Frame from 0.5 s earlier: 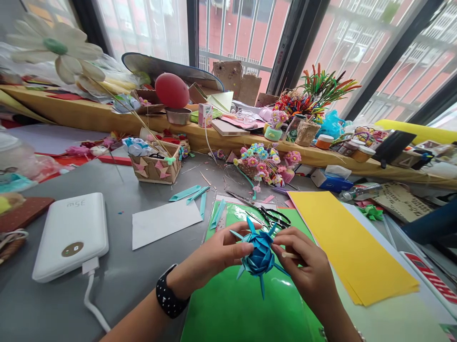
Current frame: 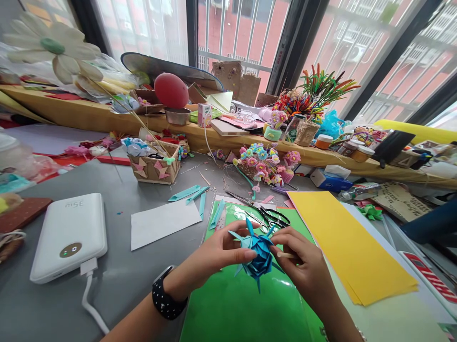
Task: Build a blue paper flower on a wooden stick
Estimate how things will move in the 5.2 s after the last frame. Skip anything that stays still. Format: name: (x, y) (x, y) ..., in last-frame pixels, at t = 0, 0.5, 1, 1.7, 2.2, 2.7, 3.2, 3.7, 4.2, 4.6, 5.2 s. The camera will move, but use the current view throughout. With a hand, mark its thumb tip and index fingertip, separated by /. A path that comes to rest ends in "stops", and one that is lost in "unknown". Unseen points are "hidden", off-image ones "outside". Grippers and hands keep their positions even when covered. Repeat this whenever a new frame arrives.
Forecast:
blue paper flower: (257, 256) (257, 255) (257, 257) (256, 267) (253, 277) (255, 275) (257, 269) (261, 237) (255, 236) (253, 241) (251, 247)
wooden stick: (286, 255) (284, 254) (287, 255) (291, 251) (283, 258) (283, 257) (286, 257) (301, 257) (301, 263) (294, 267) (296, 260)
left hand: (258, 254)/(260, 227) (261, 257)/(260, 226) (262, 257)/(261, 228) (255, 266)/(260, 226) (253, 258)/(264, 261) (251, 263)/(269, 268) (254, 264)/(267, 266) (252, 246)/(253, 214) (256, 257)/(255, 219) (254, 265)/(258, 222) (253, 272)/(260, 226)
right hand: (272, 246)/(269, 252) (271, 246)/(269, 252) (271, 251)/(270, 258) (277, 248)/(274, 246) (269, 248)/(268, 261) (269, 246)/(269, 259) (273, 243)/(274, 258) (283, 238)/(281, 242) (277, 245)/(271, 241) (273, 248)/(266, 247) (268, 251)/(262, 253)

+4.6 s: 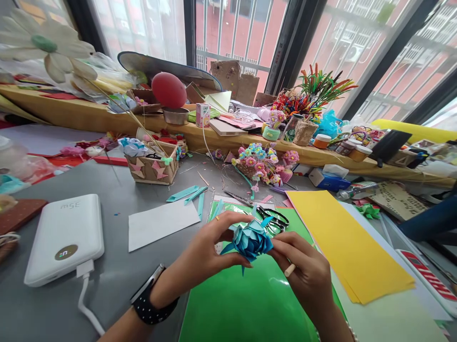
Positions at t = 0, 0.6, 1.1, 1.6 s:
blue paper flower: (252, 241) (250, 247) (247, 254) (246, 258)
left hand: (253, 265)/(256, 222) (252, 272)/(259, 226) (247, 282)/(258, 237) (251, 286)/(259, 240)
right hand: (272, 248)/(265, 247) (267, 251)/(261, 253) (261, 258)/(259, 264) (257, 263)/(259, 269)

